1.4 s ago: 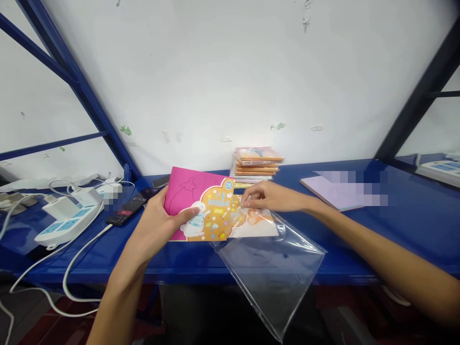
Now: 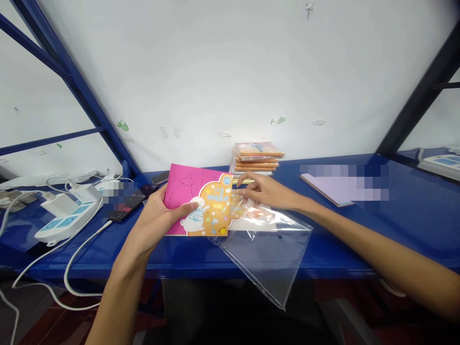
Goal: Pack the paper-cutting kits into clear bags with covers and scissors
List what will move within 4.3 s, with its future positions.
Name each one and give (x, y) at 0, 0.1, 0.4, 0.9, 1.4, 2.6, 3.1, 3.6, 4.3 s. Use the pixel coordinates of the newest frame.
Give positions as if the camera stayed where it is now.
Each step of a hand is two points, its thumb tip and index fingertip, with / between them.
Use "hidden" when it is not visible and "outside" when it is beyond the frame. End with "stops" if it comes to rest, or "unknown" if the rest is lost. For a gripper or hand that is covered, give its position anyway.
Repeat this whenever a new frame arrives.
pink paper stack with orange cartoon cover: (199, 201) (199, 201) (200, 201) (197, 200) (205, 207) (208, 214) stops
clear plastic bag: (266, 248) (264, 243) (268, 250) (273, 260) (274, 247) (270, 247) stops
left hand: (200, 202)/(192, 190) (201, 201)/(193, 190) (202, 201)/(193, 190) (199, 200)/(192, 187) (206, 206)/(200, 194) (208, 211)/(205, 198) (206, 213)/(204, 197) (208, 213)/(206, 197) (210, 215)/(208, 198)
right hand: (238, 192)/(237, 187) (240, 195)/(236, 188) (249, 215)/(246, 213) (252, 215)/(254, 215) (248, 208)/(240, 205) (250, 206)/(229, 182) (249, 202)/(228, 179) (249, 198)/(228, 178) (248, 194)/(228, 179)

